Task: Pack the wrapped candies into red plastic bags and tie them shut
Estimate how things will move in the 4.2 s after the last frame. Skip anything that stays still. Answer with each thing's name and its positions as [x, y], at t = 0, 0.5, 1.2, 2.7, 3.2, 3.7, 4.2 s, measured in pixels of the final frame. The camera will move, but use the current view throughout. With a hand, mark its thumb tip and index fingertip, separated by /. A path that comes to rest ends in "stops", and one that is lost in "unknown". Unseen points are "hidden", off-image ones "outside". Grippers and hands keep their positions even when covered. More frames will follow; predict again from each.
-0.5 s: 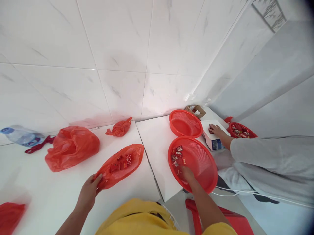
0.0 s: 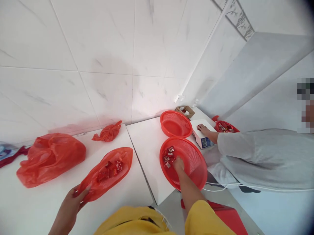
red plastic bag: [108, 173] [109, 172] [104, 173] [97, 198] [102, 201] [105, 200] [105, 197]
small handful of wrapped candies: hidden [169, 152] [114, 166] hidden hidden hidden hidden
left hand: [93, 186]/[88, 184] [88, 189]/[82, 191] [86, 188]/[82, 185] [77, 190]/[87, 182] [95, 191]/[103, 189] [93, 189]/[95, 190] [97, 192]/[99, 191]

